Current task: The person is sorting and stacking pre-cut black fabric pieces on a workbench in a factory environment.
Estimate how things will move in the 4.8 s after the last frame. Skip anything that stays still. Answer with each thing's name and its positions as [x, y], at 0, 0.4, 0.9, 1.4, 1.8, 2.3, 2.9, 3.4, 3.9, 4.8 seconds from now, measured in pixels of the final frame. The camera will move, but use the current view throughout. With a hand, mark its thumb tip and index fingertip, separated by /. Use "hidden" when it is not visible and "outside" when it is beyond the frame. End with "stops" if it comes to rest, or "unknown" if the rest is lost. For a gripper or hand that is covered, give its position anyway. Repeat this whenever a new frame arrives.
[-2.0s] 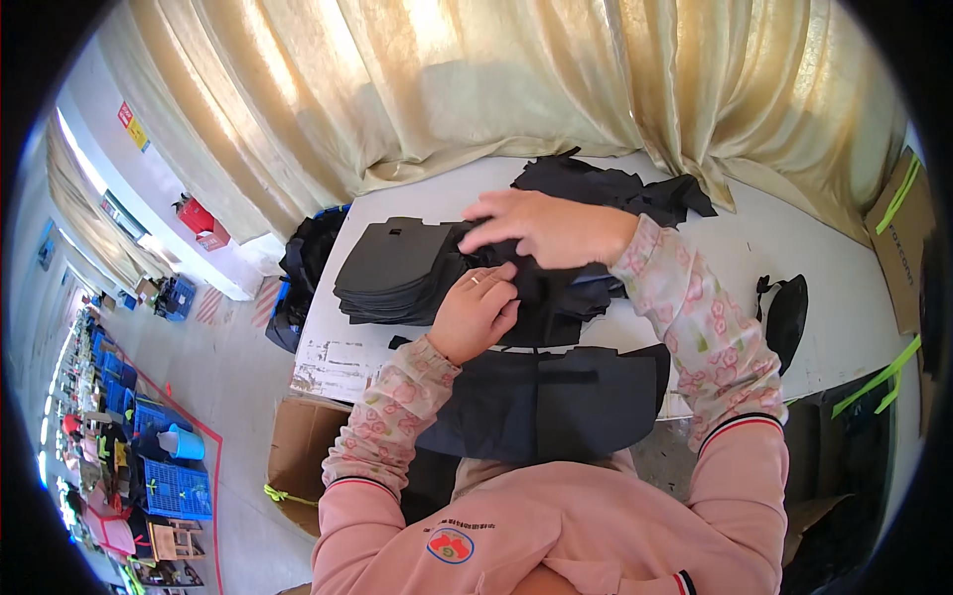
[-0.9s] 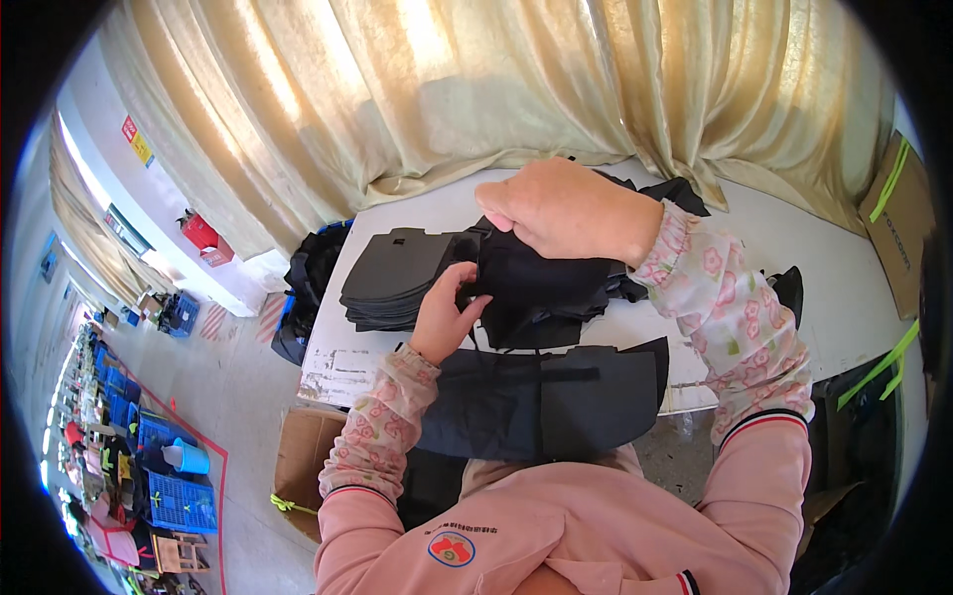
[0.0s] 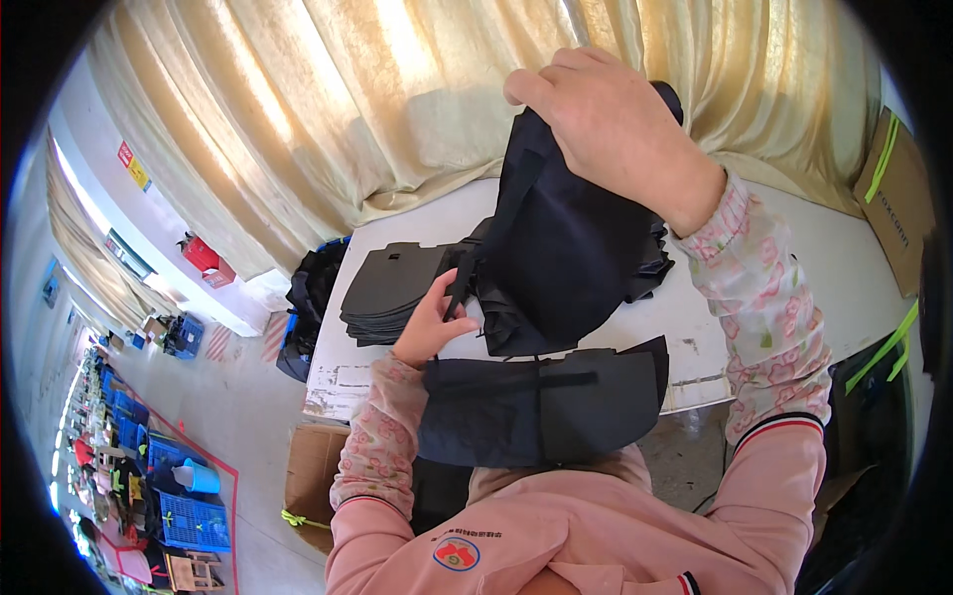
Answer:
black fabric piece with strap: [566, 245] [551, 289] [555, 353] [572, 383] [568, 347] [557, 286] [571, 284] [545, 341] [571, 366] [537, 410]
left hand: [480, 323]/[471, 275] [521, 316]/[508, 303] [388, 376]/[385, 369] [463, 410]/[464, 396] [553, 424]/[548, 356] [518, 379]/[485, 352] [491, 378]/[510, 361] [535, 386]/[507, 300] [522, 398]/[539, 371] [445, 392]/[440, 380]
right hand: [557, 112]/[535, 98] [530, 184]/[482, 183] [686, 348]/[669, 336] [663, 344]/[645, 337] [589, 301]/[559, 293] [561, 207]/[526, 183] [576, 177]/[547, 158] [509, 265]/[469, 257] [537, 265]/[496, 257] [647, 379]/[639, 362]

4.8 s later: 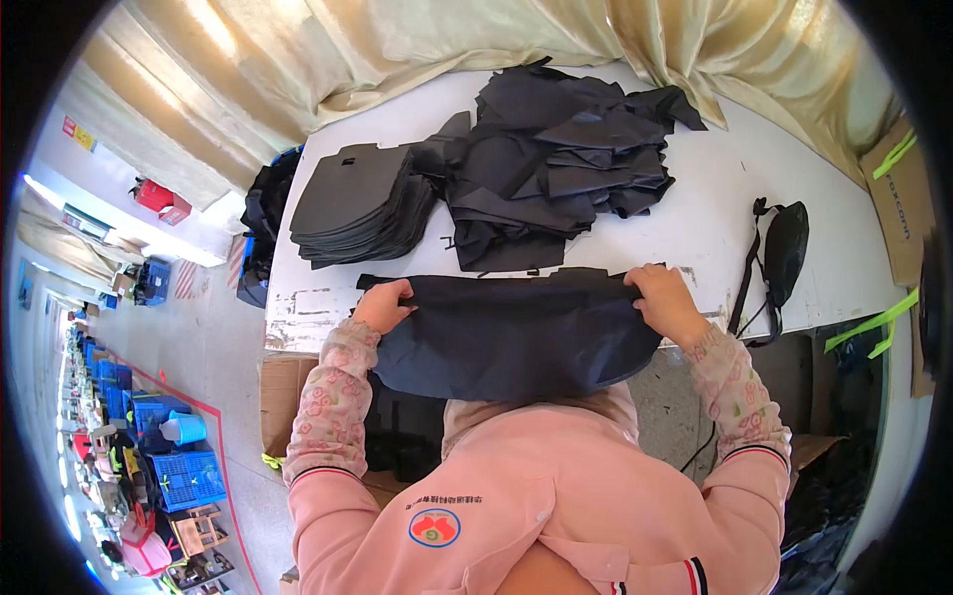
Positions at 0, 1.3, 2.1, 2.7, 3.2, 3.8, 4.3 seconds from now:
black fabric piece with strap: [518, 335] [491, 339] stops
dark gray slotted panel: [350, 186] [350, 186] [350, 186] [374, 175] [474, 256] [482, 314] [533, 334]
left hand: [412, 311]/[407, 298] [457, 268]/[447, 251] [372, 219]/[357, 204] [336, 238]/[335, 221] [400, 314]/[418, 282] [461, 277]/[463, 257] [310, 276]/[317, 269]
right hand: [641, 306]/[634, 286] [452, 299]/[433, 254] [471, 292]/[463, 303] [494, 249]/[496, 252] [500, 241]/[500, 237] [501, 268]/[475, 273] [563, 294]/[546, 274]

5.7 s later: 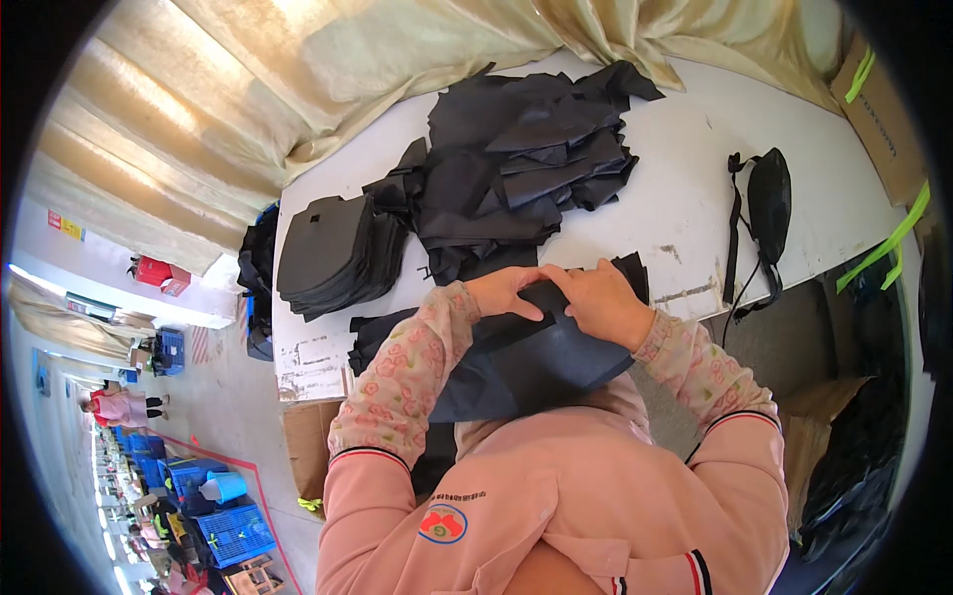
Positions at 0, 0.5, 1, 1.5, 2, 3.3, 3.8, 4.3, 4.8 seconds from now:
dark gray slotted panel: [558, 350] [573, 336] [573, 336] [573, 336] [573, 336] [573, 336] [573, 336] hidden hidden
black fabric piece with strap: hidden [544, 180] [519, 164] [456, 213] [465, 231] [439, 312] [489, 386] [489, 357] [485, 359]
left hand: [543, 321]/[564, 288] [559, 387]/[569, 330] [561, 382]/[570, 329] [464, 230]/[455, 202] [436, 238]/[417, 215] [341, 305]/[333, 284] [344, 394]/[332, 387] [379, 370]/[367, 360] [389, 354]/[381, 312]
right hand: [574, 312]/[551, 274] [567, 192]/[563, 172] [516, 151]/[512, 144] [459, 194]/[433, 166] [507, 189]/[484, 153] [611, 334]/[602, 326] [622, 332]/[623, 318] [567, 367]/[539, 324] [523, 334]/[502, 293]

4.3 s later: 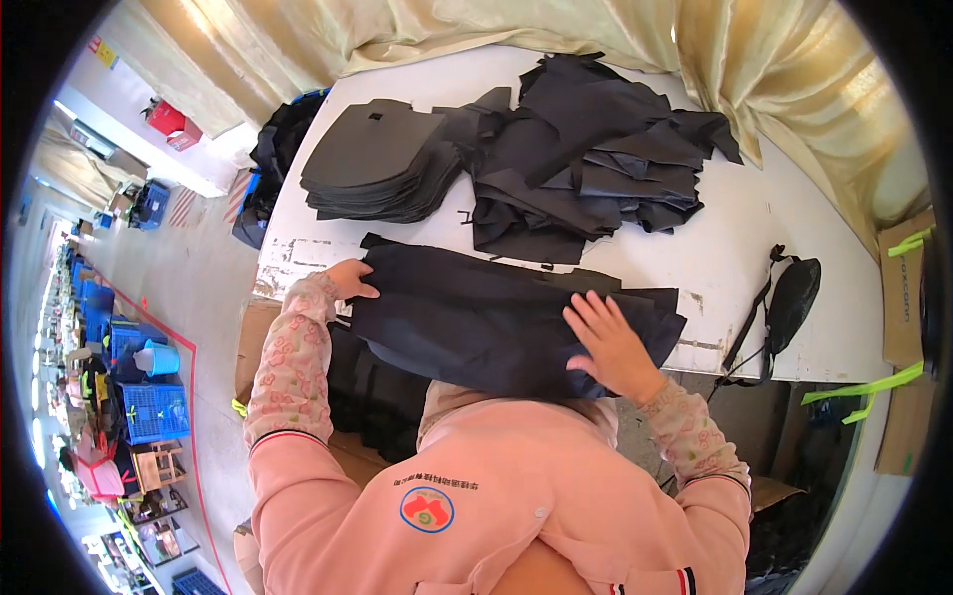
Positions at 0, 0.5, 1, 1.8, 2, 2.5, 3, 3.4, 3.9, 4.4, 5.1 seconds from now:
dark gray slotted panel: [372, 143] [372, 143] [372, 143] [447, 161] [496, 238] [522, 317] [543, 337] [588, 339] [586, 346] [579, 352] [597, 338]
left hand: [377, 293]/[367, 277] [418, 285]/[429, 237] [417, 180]/[399, 151] [381, 214]/[386, 178] [412, 279]/[425, 243] [511, 282]/[514, 259] [361, 238]/[361, 235] [375, 254]/[360, 226] [571, 332]/[601, 311] [577, 324]/[593, 314] [550, 379]/[584, 337]
right hand: [576, 366]/[570, 315] [567, 322]/[564, 273] [530, 303]/[520, 298] [555, 248]/[562, 252] [550, 232]/[556, 232] [545, 270]/[523, 273] [587, 303]/[576, 273] [617, 322]/[616, 285] [611, 332]/[610, 286] [617, 331]/[613, 293] [637, 236]/[643, 210]

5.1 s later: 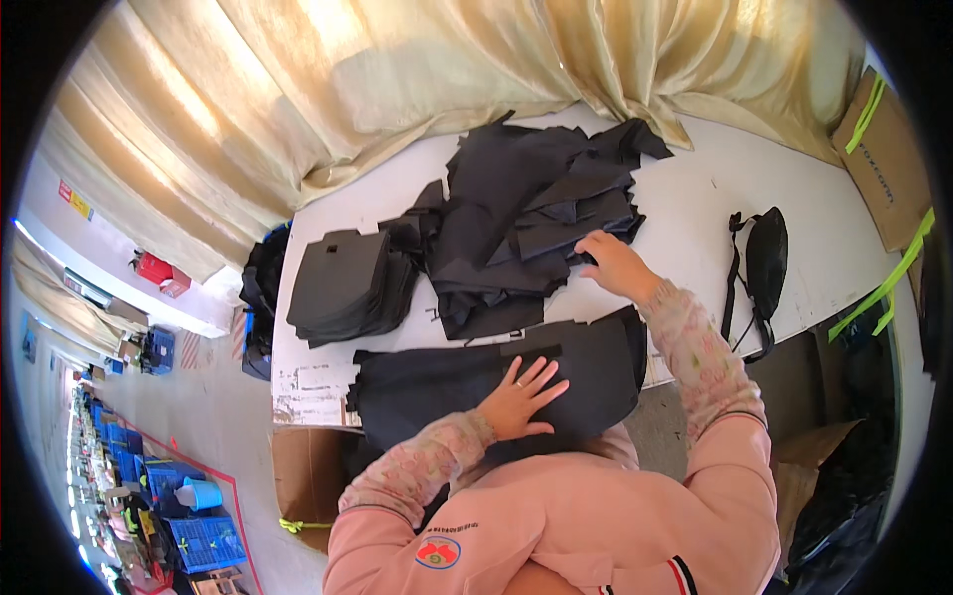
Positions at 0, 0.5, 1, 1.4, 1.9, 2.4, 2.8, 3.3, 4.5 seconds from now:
black fabric piece with strap: hidden [520, 244] [543, 236] [485, 271] [491, 339] [484, 376] [430, 383] [484, 443] [461, 422]
left hand: [551, 434]/[567, 386] [553, 433]/[568, 385] [556, 434]/[570, 387] [505, 318]/[494, 286] [465, 264]/[457, 249] [496, 306]/[483, 274] [370, 337]/[375, 319] [354, 429]/[343, 419] [441, 367]/[445, 335]
right hand: [585, 276]/[581, 250] [517, 260]/[518, 251] [564, 232]/[564, 221] [477, 299]/[459, 285] [509, 297]/[503, 251] [514, 305]/[508, 294] [558, 408]/[544, 397] [605, 391]/[585, 371] [466, 380]/[448, 358]

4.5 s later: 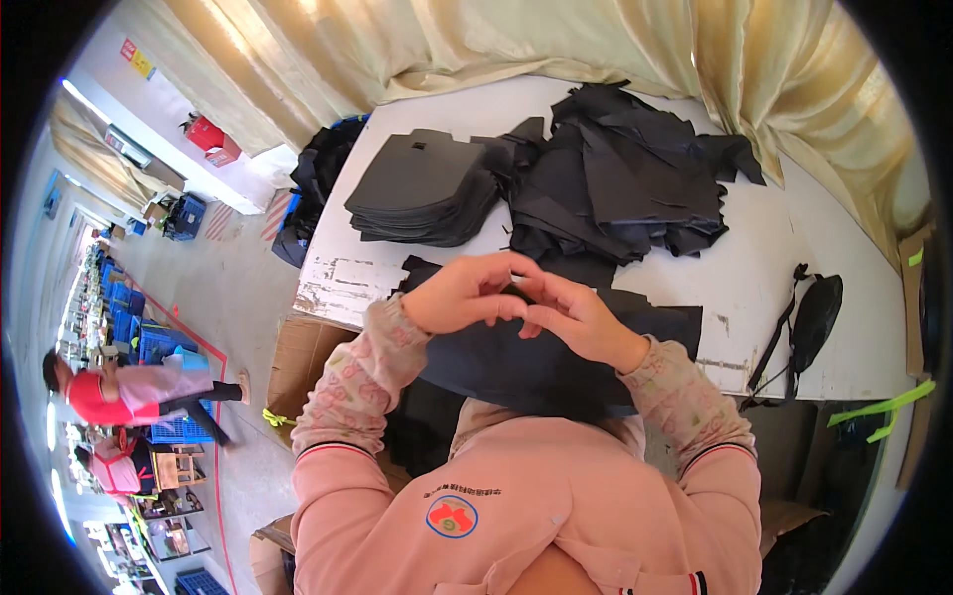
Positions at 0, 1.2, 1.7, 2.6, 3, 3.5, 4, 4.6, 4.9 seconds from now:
dark gray slotted panel: [414, 170] [515, 248] [549, 321] [613, 357] [607, 359] [614, 359] [623, 359] stops
black fabric piece: [648, 181] [648, 181] [648, 181] [648, 181] [648, 181] [648, 181] [648, 181] [647, 177] [602, 218]
left hand: [511, 296]/[525, 264] [445, 283]/[455, 259] [532, 291]/[535, 276] [373, 269]/[363, 254] [582, 329]/[600, 309] [593, 334]/[624, 313] [579, 405]/[618, 361] [564, 267]/[540, 217] [578, 213]/[568, 186]
right hand: [535, 317]/[520, 289] [563, 255]/[565, 245] [571, 285]/[551, 287] [636, 330]/[628, 298] [626, 338]/[619, 294] [630, 336]/[629, 294] [649, 300]/[652, 275] [609, 215]/[609, 197] [634, 198]/[622, 182]

